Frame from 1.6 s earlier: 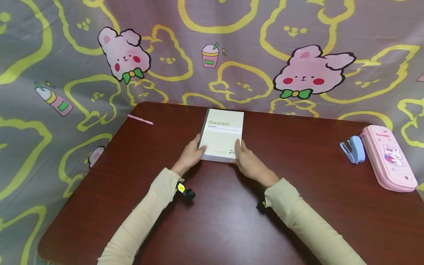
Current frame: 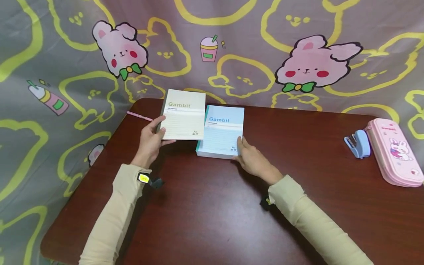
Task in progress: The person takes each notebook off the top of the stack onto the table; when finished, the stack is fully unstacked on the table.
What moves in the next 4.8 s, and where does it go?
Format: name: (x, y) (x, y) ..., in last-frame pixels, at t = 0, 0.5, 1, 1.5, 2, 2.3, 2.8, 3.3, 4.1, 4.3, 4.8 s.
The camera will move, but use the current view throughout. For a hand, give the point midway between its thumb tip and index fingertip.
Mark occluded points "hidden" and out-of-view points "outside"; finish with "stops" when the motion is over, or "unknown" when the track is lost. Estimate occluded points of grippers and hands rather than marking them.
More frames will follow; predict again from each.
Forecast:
cream Gambit notebook: (184, 114) (176, 120) (181, 128) stops
blue Gambit notebook: (221, 130) (221, 130) (221, 130) (221, 130) (221, 130) (221, 130) (223, 130) (223, 129) (280, 117) (278, 119) (271, 129)
left hand: (164, 122) (155, 126) (162, 133) (165, 136) (201, 141) (207, 141) stops
right hand: (235, 147) (235, 146) (236, 146) (236, 146) (235, 146) (234, 149) (237, 142) (236, 137) (297, 127) (296, 129) (287, 137)

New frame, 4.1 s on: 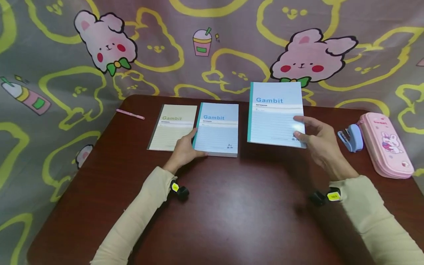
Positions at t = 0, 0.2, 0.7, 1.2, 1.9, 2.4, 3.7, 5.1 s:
blue Gambit notebook: (276, 113) (275, 115) (267, 126) (263, 131) stops
blue Gambit notebook: (217, 127) (217, 127) (217, 127) (217, 127) (217, 127) (216, 128) (219, 127) (327, 118)
right hand: (294, 124) (293, 125) (283, 134) (277, 140) (257, 134) (229, 137) (233, 130) (349, 121)

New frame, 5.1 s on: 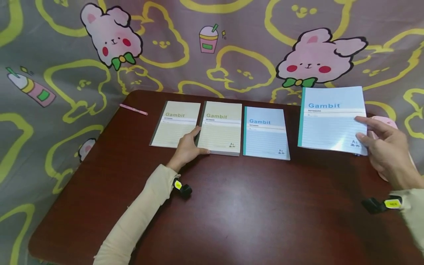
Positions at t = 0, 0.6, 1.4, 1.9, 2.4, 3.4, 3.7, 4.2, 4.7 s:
blue Gambit notebook: (333, 120) (319, 132) (314, 137) stops
cream Gambit notebook: (221, 127) (221, 127) (221, 127) (221, 127) (221, 127) (221, 125) (222, 125) (219, 123) (189, 131)
right hand: (356, 124) (339, 135) (335, 145) (288, 136) (231, 145) stops

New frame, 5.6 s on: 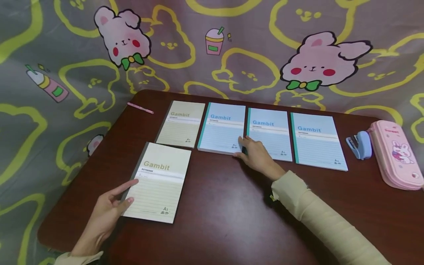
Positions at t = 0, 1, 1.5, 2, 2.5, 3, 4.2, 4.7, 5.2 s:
blue Gambit notebook: (223, 127) (223, 127) (223, 127) (223, 127) (223, 127) (224, 127) (241, 126) (234, 166) (218, 198)
left hand: (135, 190) (141, 186) (196, 140) (210, 139) stops
right hand: (235, 145) (236, 145) (236, 145) (235, 144) (234, 136) (238, 133) (260, 131) (255, 175) (237, 206)

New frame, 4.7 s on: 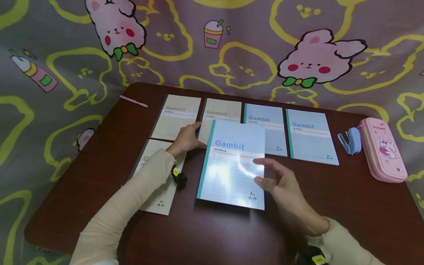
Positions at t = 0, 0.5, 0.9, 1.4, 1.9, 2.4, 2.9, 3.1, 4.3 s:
blue Gambit notebook: (234, 162) (217, 193) (210, 188) stops
cream Gambit notebook: (221, 116) (221, 116) (221, 116) (221, 116) (221, 116) (221, 123) (221, 123) (221, 122) (238, 126)
right hand: (254, 170) (236, 200) (227, 194) (226, 190) (230, 164) (231, 130) (229, 133) (232, 127) (256, 132)

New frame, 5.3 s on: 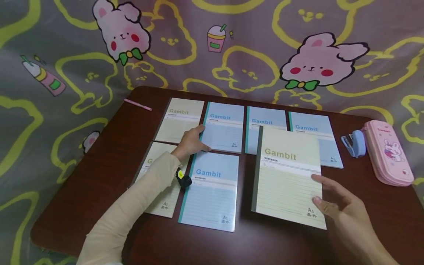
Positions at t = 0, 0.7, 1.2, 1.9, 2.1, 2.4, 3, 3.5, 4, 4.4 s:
cream Gambit notebook: (288, 174) (289, 194) (274, 197) (271, 198) stops
blue Gambit notebook: (223, 127) (223, 127) (223, 127) (223, 127) (223, 127) (223, 127) (223, 127) (222, 124) (223, 123) (232, 115)
right hand: (313, 186) (313, 207) (293, 206) (285, 208) (284, 192) (263, 152) (230, 136) (232, 135) (235, 127) (246, 123)

